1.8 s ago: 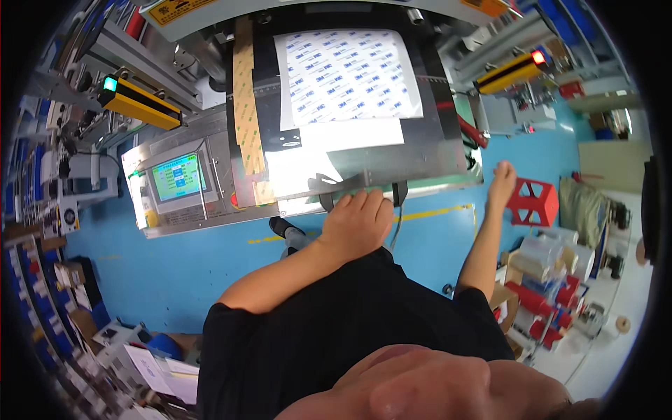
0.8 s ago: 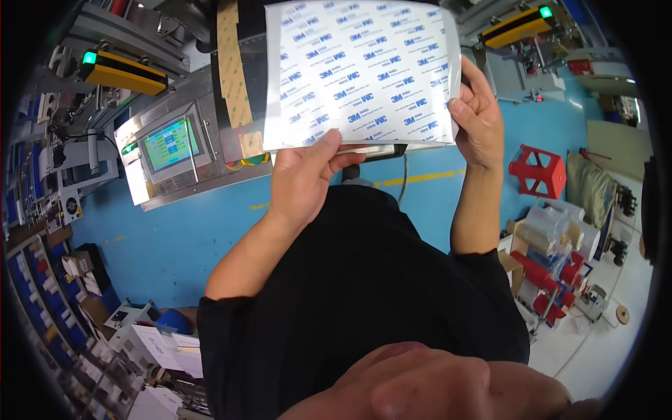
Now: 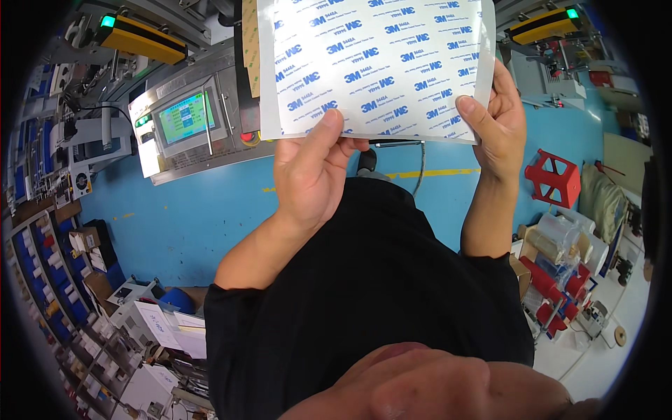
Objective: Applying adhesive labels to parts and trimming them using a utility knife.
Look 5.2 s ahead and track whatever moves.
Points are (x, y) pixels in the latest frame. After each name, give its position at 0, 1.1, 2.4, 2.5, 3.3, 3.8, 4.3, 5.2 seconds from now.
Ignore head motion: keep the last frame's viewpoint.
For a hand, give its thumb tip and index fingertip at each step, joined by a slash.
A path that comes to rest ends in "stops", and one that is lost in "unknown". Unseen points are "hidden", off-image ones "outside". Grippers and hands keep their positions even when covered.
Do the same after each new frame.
white 3M adhesive sheet with blue logos: (375, 61) (383, 56) (364, 69) (344, 87) (362, 54) (366, 34) (370, 31) (375, 40)
left hand: (328, 112)/(336, 80) (335, 130)/(358, 114) (331, 136)/(337, 104) (343, 139)/(349, 109) (365, 112)/(374, 97) (360, 101)/(371, 92) (371, 108)/(374, 102) (353, 94)/(345, 47)
right hand: (460, 100)/(467, 51) (469, 97)/(481, 53) (464, 92)/(492, 54) (437, 108)/(460, 73) (407, 108)/(401, 104) (447, 95)/(409, 98) (475, 80)/(409, 79) (407, 120)/(358, 79)

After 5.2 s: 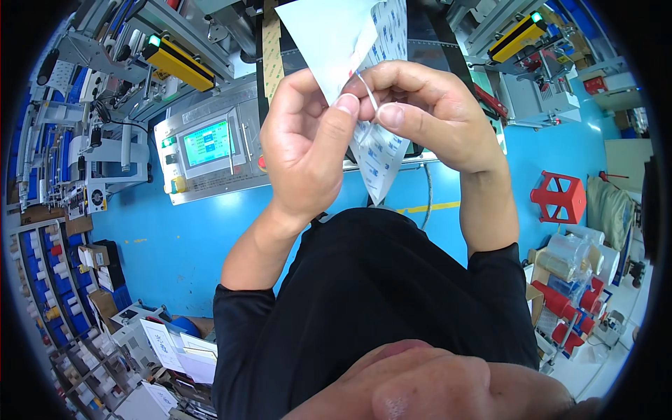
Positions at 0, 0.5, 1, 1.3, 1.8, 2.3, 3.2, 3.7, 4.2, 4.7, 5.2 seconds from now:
white 3M adhesive sheet with blue logos: (362, 68) (366, 92) (361, 100) (387, 74) (413, 68) (447, 56) (433, 60) (390, 64) (230, 151) (189, 158) (194, 155)
left hand: (347, 104)/(341, 74) (272, 86)/(282, 72) (216, 80)/(263, 58) (391, 127)/(374, 93) (401, 110)/(396, 83) (410, 99)/(408, 76) (391, 71)/(400, 82) (362, 125)/(365, 65) (210, 168)/(211, 152) (196, 180)/(209, 183) (182, 282)/(199, 258)
right hand: (383, 116)/(352, 96) (458, 63)/(454, 41) (450, 91)/(435, 91) (428, 87)/(418, 86) (425, 93)/(409, 94) (427, 94)/(422, 93) (446, 83)/(433, 89) (466, 60)/(429, 46) (260, 108)/(262, 91) (237, 150)/(233, 134) (263, 234)/(251, 226)

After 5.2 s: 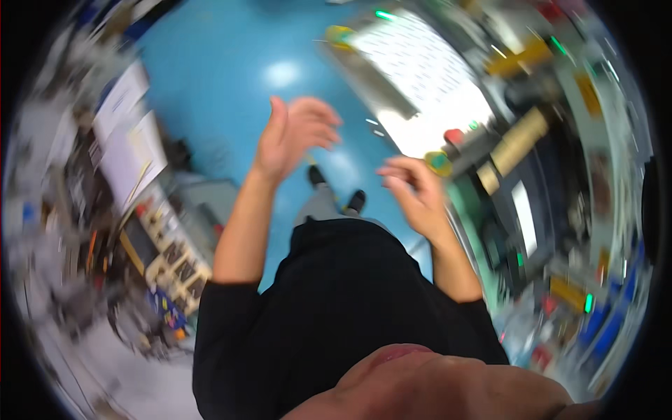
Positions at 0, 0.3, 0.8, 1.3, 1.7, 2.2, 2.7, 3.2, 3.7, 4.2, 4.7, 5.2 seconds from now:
black utility knife: hidden hidden hidden hidden hidden (422, 242) (342, 315) (417, 332) (442, 329) (455, 319) (502, 313) (546, 299)
left hand: (270, 103)/(316, 113) (340, 147)/(337, 130) (281, 167)/(383, 209) (287, 294)/(416, 272) (230, 249)/(237, 229) (198, 310)/(202, 304) (191, 303)/(198, 303) (337, 293)/(343, 289) (451, 254)/(447, 233) (446, 292)/(440, 291) (478, 296)/(481, 286) (479, 268)/(472, 251)
right hand: (389, 181)/(388, 163) (409, 226)/(413, 214) (480, 267)/(490, 264) (501, 239)/(507, 233) (491, 234)/(500, 222) (417, 253)/(419, 238) (339, 322)/(343, 315) (413, 326)/(407, 330) (436, 326)/(430, 329) (448, 319)/(444, 316) (489, 304)/(490, 300) (539, 284)/(537, 281)

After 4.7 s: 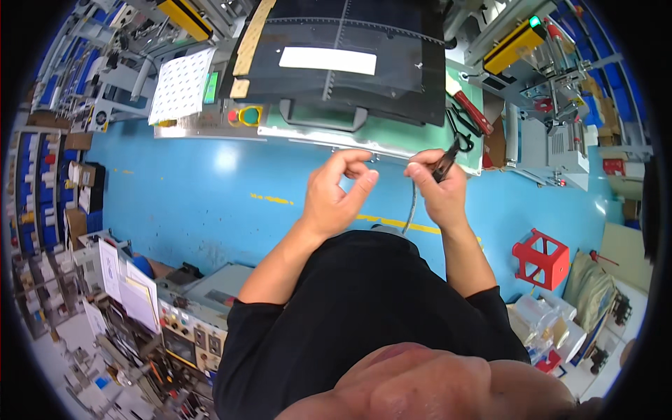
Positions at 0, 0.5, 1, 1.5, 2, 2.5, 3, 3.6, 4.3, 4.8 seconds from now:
black utility knife: (446, 161) (477, 86) (503, 96) (506, 125) (485, 133) (454, 96) (392, 55) (403, 37) (393, 73) (344, 58)
black sliding machine tray with handle: (341, 52) (342, 49) (340, 86) (346, 67) stops
clear film with white strip: (328, 60) (328, 60) (328, 60) (328, 60) (326, 94) (331, 86) (295, 42) (342, 49) (341, 90) (341, 90)
small clear tape piece: hidden (436, 79) (454, 93) (452, 127) (429, 127) (400, 105) (382, 88) (359, 70) (329, 51) (320, 45)
left hand: (371, 172)/(366, 160) (360, 148)/(336, 143) (348, 190)/(327, 180) (349, 141)/(355, 127) (356, 132)/(367, 117) (332, 99)/(341, 82) (283, 38)/(279, 17) (307, 68)/(310, 47) (308, 61)/(310, 43) (297, 57)/(305, 35)
right hand: (412, 166)/(413, 161) (442, 84)/(442, 85) (472, 96)/(471, 96) (480, 136)/(475, 120) (465, 150)/(447, 131) (425, 126)/(407, 95) (376, 77)/(370, 51) (370, 64)/(370, 65) (389, 86)/(385, 62) (374, 74)/(352, 42)

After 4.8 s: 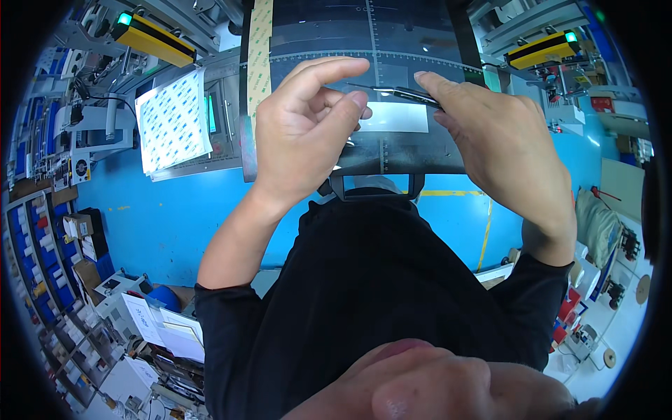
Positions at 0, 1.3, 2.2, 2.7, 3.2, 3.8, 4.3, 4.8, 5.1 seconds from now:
black utility knife: (417, 98) (407, 94) (422, 96) (496, 128) (473, 203) (458, 160) (524, 206) (552, 131) (554, 110)
clear film with white strip: (383, 117) (383, 117) (383, 117) (383, 117) (383, 117) (383, 117) (383, 117) (383, 117) (366, 116)
small clear tape piece: (388, 81) (382, 87) (365, 93) hidden hidden hidden hidden hidden hidden
left hand: (361, 98)/(362, 65) (358, 95)/(361, 60) (341, 96)/(341, 61) (412, 133)/(427, 96) (426, 126)/(435, 96) (376, 114)/(387, 81) (428, 170)/(441, 144) (430, 155)/(442, 129) (423, 141)/(439, 120)
right hand: (452, 119)/(428, 80) (451, 111)/(437, 88) (467, 116)/(451, 92) (440, 158)/(447, 120) (464, 192)/(461, 197) (452, 150)/(449, 154) (506, 198)/(499, 188) (510, 129)/(510, 120) (522, 112)/(519, 100)

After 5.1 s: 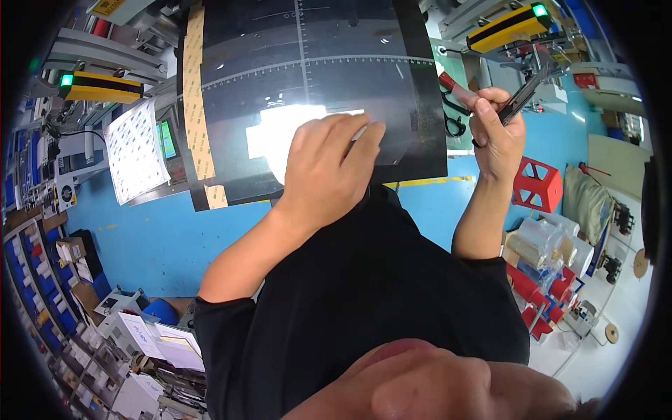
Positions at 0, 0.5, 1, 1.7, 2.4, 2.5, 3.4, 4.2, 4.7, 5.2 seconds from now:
black utility knife: (522, 97) (444, 77) (317, 63) (301, 70) (298, 72) (298, 72) (294, 73) (279, 81) (285, 93) (348, 76)
clear film with white strip: (299, 131) (316, 82) (240, 78) (241, 100) (246, 99) (248, 98) (246, 98) (228, 101) (234, 82) (252, 78)
left hand: (364, 149)/(376, 127) (287, 119)/(302, 107) (217, 89)/(212, 85) (282, 158)/(283, 146) (292, 156)/(289, 141) (293, 154)/(290, 140) (297, 150)/(294, 140) (272, 132)/(260, 103) (273, 107)/(272, 93) (271, 111)/(270, 115)
right hand: (482, 103)/(480, 89) (416, 95)/(417, 90) (312, 89)/(307, 77) (284, 90)/(283, 77) (282, 90)/(283, 81) (282, 90)/(283, 81) (286, 88)/(286, 78) (280, 86)/(269, 78) (296, 91)/(295, 83) (367, 78)/(346, 65)

